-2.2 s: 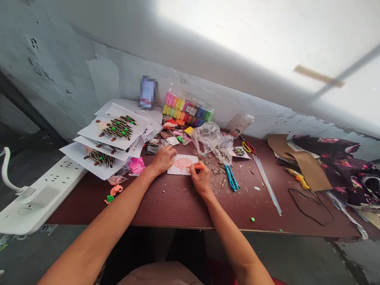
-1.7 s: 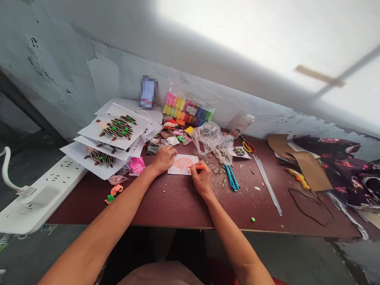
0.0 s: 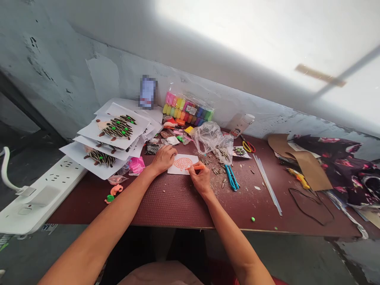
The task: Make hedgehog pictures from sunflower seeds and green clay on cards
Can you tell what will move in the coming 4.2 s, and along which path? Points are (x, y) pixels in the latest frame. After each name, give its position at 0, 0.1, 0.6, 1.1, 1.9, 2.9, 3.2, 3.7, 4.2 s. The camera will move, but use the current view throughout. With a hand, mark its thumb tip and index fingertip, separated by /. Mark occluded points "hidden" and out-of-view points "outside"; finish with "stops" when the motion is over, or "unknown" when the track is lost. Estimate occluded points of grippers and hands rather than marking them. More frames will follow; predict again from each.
right hand: (191, 166)/(191, 171) (193, 165)/(193, 170) stops

